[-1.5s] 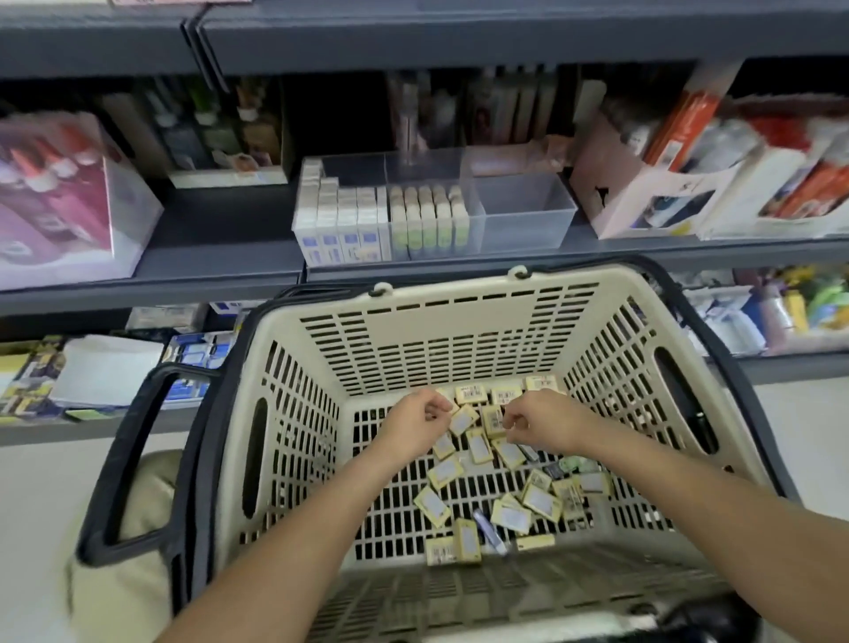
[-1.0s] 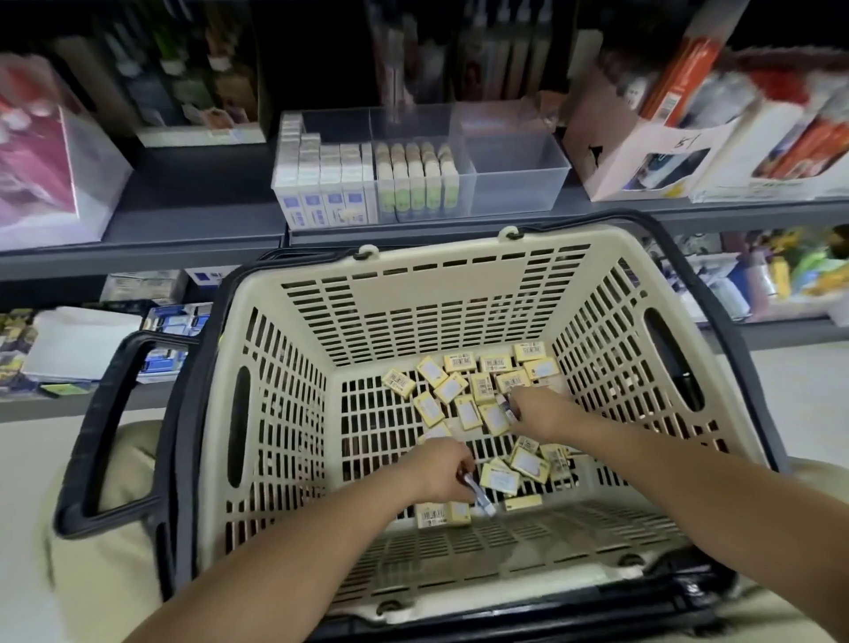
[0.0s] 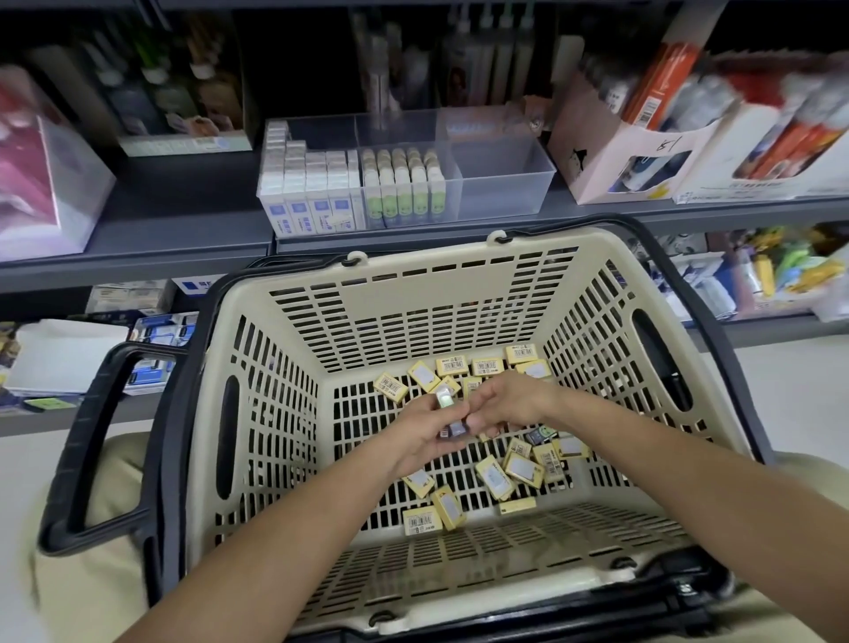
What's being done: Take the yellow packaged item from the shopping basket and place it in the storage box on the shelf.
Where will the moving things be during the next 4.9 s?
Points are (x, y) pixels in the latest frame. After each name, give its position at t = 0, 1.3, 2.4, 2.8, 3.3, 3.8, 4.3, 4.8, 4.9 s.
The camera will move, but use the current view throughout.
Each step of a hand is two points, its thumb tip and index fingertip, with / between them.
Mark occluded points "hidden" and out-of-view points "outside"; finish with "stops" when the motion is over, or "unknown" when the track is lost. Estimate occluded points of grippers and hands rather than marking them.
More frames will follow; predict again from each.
green and navy eraser: (540, 435) (472, 324) (434, 138) (424, 152) stops
green and navy eraser: (446, 399) (419, 324) (369, 184) (351, 176) (358, 174) (420, 164) (458, 146) (450, 190) (451, 191)
green and navy eraser: (455, 427) (438, 351) (352, 187) (336, 182) (341, 184) (360, 191) (358, 193) (364, 189) (367, 192)
left hand: (472, 407)/(466, 407) (453, 329)/(450, 325) (378, 196)/(381, 205) (363, 185)/(367, 197) (372, 190)/(370, 195) (384, 192)/(393, 183) (380, 191)/(391, 192) (369, 208)/(389, 194) (366, 214)/(388, 191)
right hand: (478, 423)/(477, 420) (484, 319)/(478, 308) (436, 136)/(437, 131) (424, 137)/(423, 135) (433, 136)/(425, 146) (430, 163)/(428, 142) (455, 139)/(459, 142) (444, 172)/(444, 180) (449, 171)/(450, 185)

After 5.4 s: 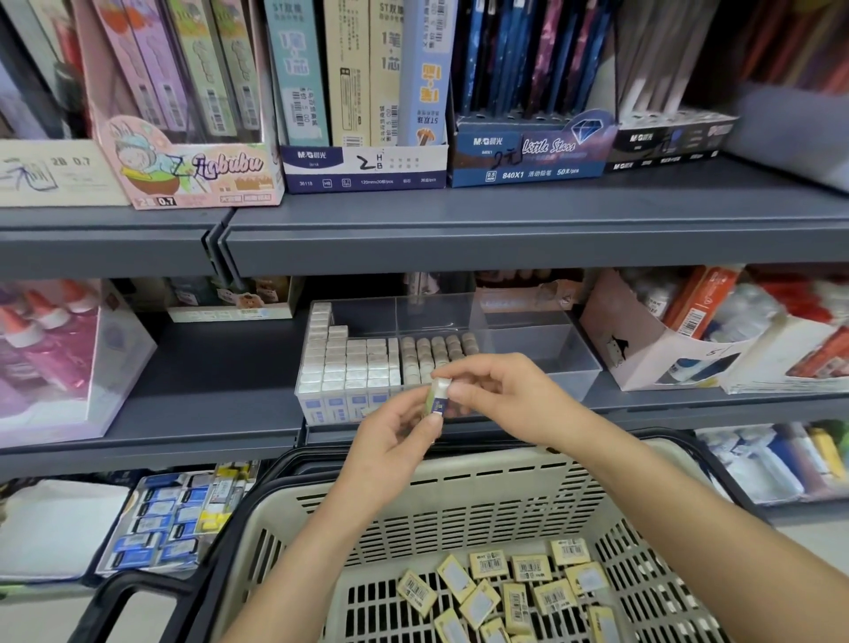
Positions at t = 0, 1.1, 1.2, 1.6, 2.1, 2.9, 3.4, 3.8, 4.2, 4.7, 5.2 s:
green and navy eraser: (438, 396) (491, 369) stops
yellow packaged eraser: hidden hidden hidden hidden (522, 625) (522, 625) (516, 607) outside outside (510, 587) (557, 359)
yellow packaged eraser: hidden hidden hidden hidden hidden hidden outside outside outside (495, 616) (480, 428)
yellow packaged eraser: hidden hidden hidden hidden hidden hidden hidden hidden hidden (475, 595) (469, 446)
yellow packaged eraser: hidden hidden hidden outside outside outside outside outside outside outside (477, 449)
yellow packaged eraser: hidden hidden hidden (454, 635) (454, 635) outside outside (448, 638) (451, 626) (455, 609) (433, 422)
left hand: (441, 420)/(454, 389) (430, 414)/(438, 398) (428, 414)/(437, 399) (429, 473)/(446, 469) (443, 607)/(450, 611) outside (465, 613)/(459, 613) (467, 616)/(458, 615) (491, 642)/(445, 612) (501, 595)/(507, 584) (477, 415)/(466, 400)
right hand: (444, 392)/(430, 379) (488, 357)/(493, 365) (492, 359)/(496, 365) (525, 464)/(521, 465) outside outside outside/(503, 587) outside outside (503, 601)/(495, 563) (563, 361)/(558, 349)

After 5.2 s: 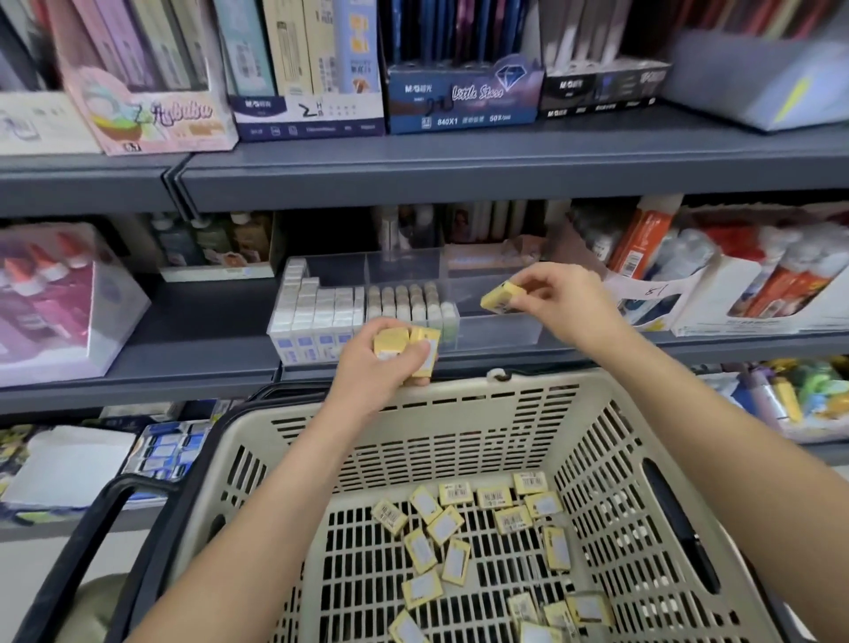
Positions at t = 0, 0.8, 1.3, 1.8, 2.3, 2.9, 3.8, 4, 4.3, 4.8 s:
yellow packaged eraser: (501, 297) (468, 333) stops
yellow packaged eraser: (423, 353) (441, 334) (453, 320) (482, 280) (468, 314) stops
yellow packaged eraser: (417, 371) (422, 346) (415, 326) (412, 326) (426, 336) (451, 329) hidden hidden hidden hidden
yellow packaged eraser: (390, 343) (409, 324) (411, 329) (410, 332) (410, 328) (413, 334) (448, 331) (455, 321) (469, 292) hidden
yellow packaged eraser: (390, 355) (412, 343) hidden hidden hidden (407, 345) (414, 343) (418, 340) (425, 339) (433, 327)
left hand: (425, 345)/(413, 331) (441, 328)/(434, 318) (448, 339)/(435, 325) (439, 331)/(429, 321) (435, 336)/(436, 322) (436, 345)/(432, 326) (439, 334)/(439, 334) (436, 332)/(439, 327) (431, 334)/(434, 323) (437, 333)/(433, 315)
right hand: (508, 300)/(505, 289) (462, 307)/(450, 303) (466, 314)/(451, 307) (487, 277)/(481, 271) (452, 288)/(447, 291) (458, 329)/(452, 314) (456, 335)/(447, 315) (460, 310)/(462, 299) (475, 287)/(470, 279) (441, 301)/(440, 304)

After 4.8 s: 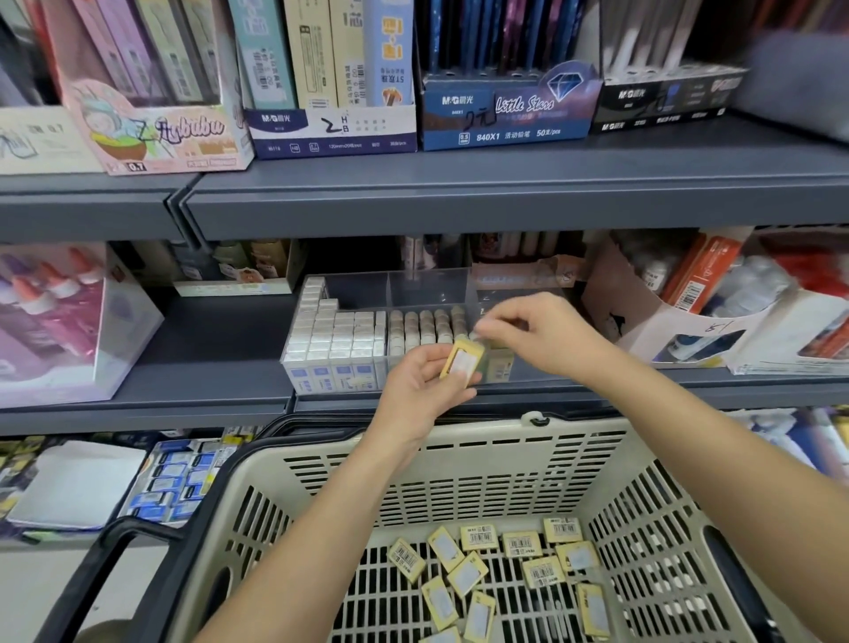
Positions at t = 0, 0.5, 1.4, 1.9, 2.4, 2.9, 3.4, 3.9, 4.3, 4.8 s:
yellow packaged eraser: (462, 362) (477, 358) (495, 326) stops
yellow packaged eraser: (479, 617) (479, 617) (479, 617) (479, 617) (479, 617) (473, 620) (471, 594) (475, 618) (477, 616) (455, 550)
yellow packaged eraser: (467, 574) (467, 574) (467, 574) (467, 574) (467, 574) (461, 583) (466, 586) (471, 590) (462, 576) (451, 558)
yellow packaged eraser: (440, 602) (440, 602) (440, 602) (440, 602) (440, 602) (440, 602) (446, 632) (438, 640) (434, 610) (430, 573)
yellow packaged eraser: (406, 559) (406, 559) (406, 559) (406, 559) (410, 568) (411, 556) (439, 602) (435, 607) (431, 595) (415, 571)
left hand: (466, 369)/(463, 350) (467, 373)/(463, 355) (441, 403)/(437, 388) (446, 523)/(447, 496) (406, 581)/(419, 543) (414, 579)/(413, 548) (442, 626)/(443, 579) outside/(439, 590) (440, 622)/(436, 595) (451, 549)/(448, 544)
right hand: (472, 334)/(470, 336) (501, 351)/(481, 330) (504, 322)/(490, 320) (502, 483)/(495, 494) (476, 627)/(459, 556) (474, 637)/(467, 592) (484, 602)/(460, 571) (488, 635)/(465, 570) (480, 631)/(469, 577) (443, 571)/(450, 563)

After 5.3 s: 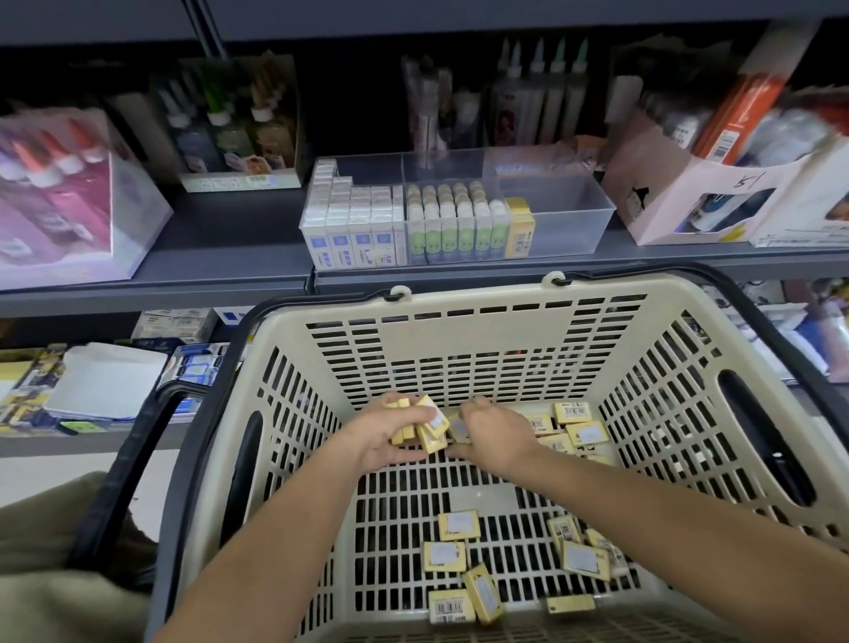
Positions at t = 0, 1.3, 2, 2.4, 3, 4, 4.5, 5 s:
yellow packaged eraser: (459, 427) (556, 171) (513, 187) stops
yellow packaged eraser: (431, 416) (479, 237) (495, 221) (496, 200) (576, 182) (547, 222) stops
yellow packaged eraser: (431, 436) (475, 258) (488, 244) (490, 229) (485, 223) (488, 225) (504, 224) (495, 223)
yellow packaged eraser: (406, 422) (441, 221) (461, 209) stops
yellow packaged eraser: (394, 424) (422, 228) (445, 213) stops
left hand: (438, 419)/(424, 403) (482, 240)/(465, 211) (500, 224)/(484, 202) (492, 232)/(482, 194) (484, 231)/(479, 195) (485, 232)/(479, 199) (494, 232)/(488, 204) (493, 228)/(484, 206)
right hand: (450, 447)/(465, 416) (560, 169)/(560, 156) (525, 167)/(526, 181) (497, 213)/(482, 184) (574, 166)/(562, 157) (496, 181)/(493, 194) (494, 186)/(489, 198) (495, 210)/(494, 199)

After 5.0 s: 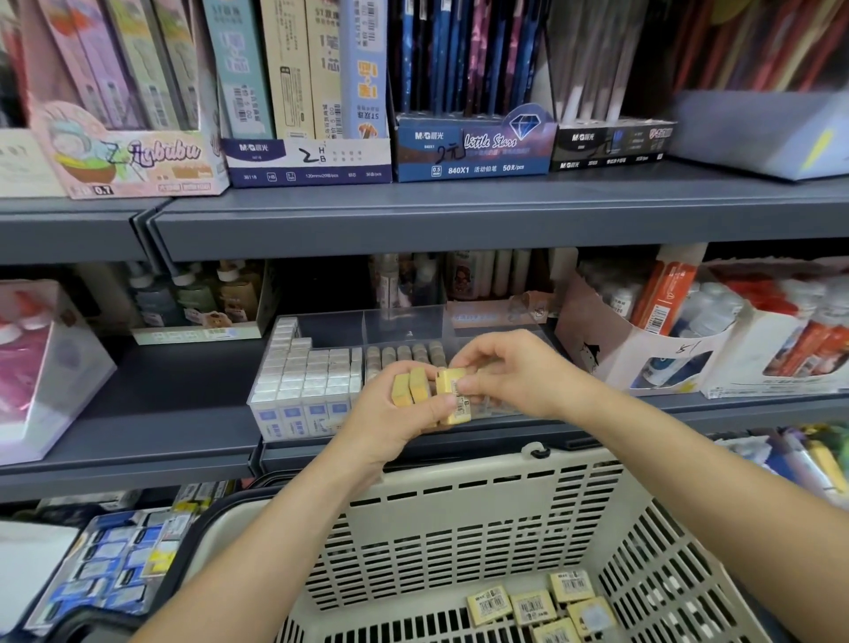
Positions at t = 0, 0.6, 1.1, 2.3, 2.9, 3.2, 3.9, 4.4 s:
yellow packaged eraser: (454, 395) (504, 375) hidden (502, 374) stops
yellow packaged eraser: (419, 386) (410, 382) (439, 395) (497, 361) stops
yellow packaged eraser: (402, 390) (394, 387) (419, 401) (424, 394) (451, 390) (511, 328) (497, 360) (497, 360)
left hand: (453, 402)/(442, 379) (442, 389)/(435, 378) (466, 421)/(464, 394) (441, 419)/(441, 396) (446, 403)/(448, 382) (461, 431)/(451, 411) (459, 428)/(461, 414) (499, 619)/(499, 589)
right hand: (453, 384)/(451, 375) (506, 358)/(497, 369) (445, 390)/(425, 372) (506, 353)/(497, 353) (460, 369)/(452, 368) (517, 319)/(513, 311) (523, 382)/(509, 366) outside/(595, 626)

